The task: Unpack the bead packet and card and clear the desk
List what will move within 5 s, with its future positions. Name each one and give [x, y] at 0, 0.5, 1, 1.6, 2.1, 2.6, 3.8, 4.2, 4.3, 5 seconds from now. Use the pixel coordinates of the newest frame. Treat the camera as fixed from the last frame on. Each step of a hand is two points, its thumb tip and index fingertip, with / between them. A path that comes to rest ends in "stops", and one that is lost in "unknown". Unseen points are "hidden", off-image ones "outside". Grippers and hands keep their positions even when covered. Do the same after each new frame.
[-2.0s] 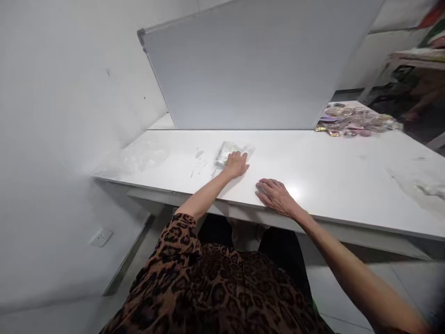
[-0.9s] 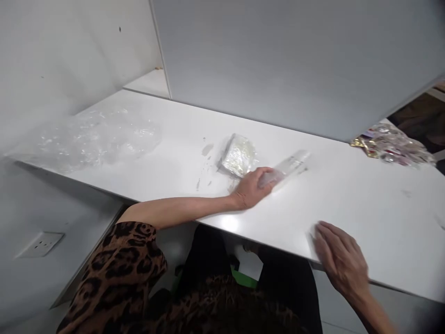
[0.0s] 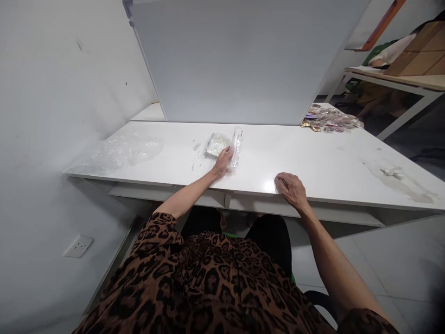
small clear plastic bag: [236, 150] [248, 155] [243, 148] [246, 154] [240, 147] [233, 145] [143, 137] [136, 148] [136, 148] hidden
red and white cards: hidden hidden [246, 153] [254, 152] [253, 153] [249, 153] hidden [268, 151] [266, 151] [272, 152]
silver foil packet: [217, 146] [217, 146] [217, 146] [217, 146] [217, 146] [217, 146] [217, 146] [217, 146] [217, 146] [235, 140]
large clear plastic bag: [217, 146] [217, 146] [217, 146] [217, 146] [217, 146] [217, 146] [217, 146] [217, 146] [217, 146] [236, 140]
left hand: [232, 150]/[233, 148] [238, 144]/[253, 150] [239, 144]/[245, 145] [238, 142]/[245, 142] [230, 137]/[237, 133] [227, 137]/[234, 134] [121, 130]/[124, 124] [119, 145]/[90, 145] [140, 142]/[119, 136] [229, 140]/[225, 139]
right hand: [278, 181]/[274, 180] [256, 152]/[258, 152] [247, 138]/[251, 140] [256, 142]/[259, 138] [258, 143]/[261, 139] [249, 149]/[250, 143] unknown

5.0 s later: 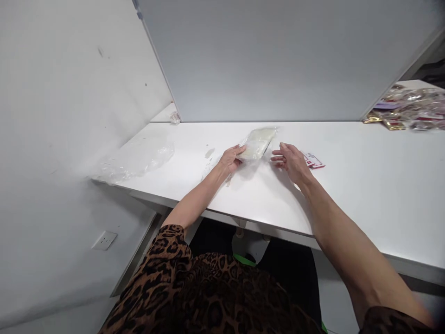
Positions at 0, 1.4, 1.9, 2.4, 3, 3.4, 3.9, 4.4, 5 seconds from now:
silver foil packet: [256, 146] [242, 145] [225, 141] [233, 147] [246, 156] [239, 145] [253, 159] [250, 162] [253, 168]
large clear plastic bag: [257, 146] [261, 151] [235, 149] [238, 159] [242, 170] [234, 169] [247, 167] [241, 168] [241, 180]
left hand: [248, 147]/[242, 145] [237, 142]/[255, 140] [222, 140]/[231, 134] unknown
right hand: [278, 144]/[278, 147] [301, 140]/[293, 138] [247, 171]/[252, 154] [237, 207]/[226, 195] [274, 110]/[282, 109] [256, 141]/[265, 140] [261, 154]/[267, 153] [263, 154]/[269, 153] [259, 153]/[272, 144]

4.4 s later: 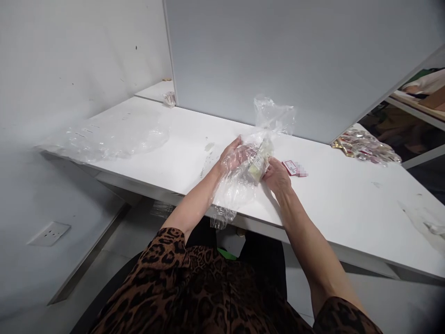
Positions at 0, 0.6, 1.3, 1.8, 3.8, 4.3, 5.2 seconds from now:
silver foil packet: [258, 162] [260, 169] [258, 176] [258, 176] [323, 180] [339, 182] [361, 186]
large clear plastic bag: [247, 167] [247, 178] [249, 180] [255, 177] [231, 157] [135, 137] [106, 138]
left hand: [240, 137]/[245, 140] [241, 130]/[260, 136] [249, 139]/[253, 148] unknown
right hand: [268, 157]/[269, 157] [267, 155]/[275, 149] [286, 146]/[284, 150] [325, 154]/[322, 152] [321, 196]/[328, 190] unknown

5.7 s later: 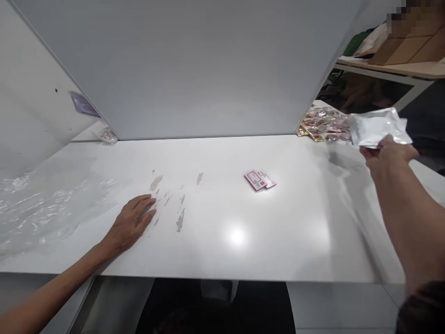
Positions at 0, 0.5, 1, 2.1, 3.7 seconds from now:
red and white cards: [259, 180] [259, 180] [253, 183] [289, 207] [301, 136]
silver foil packet: [321, 151] [315, 126] stops

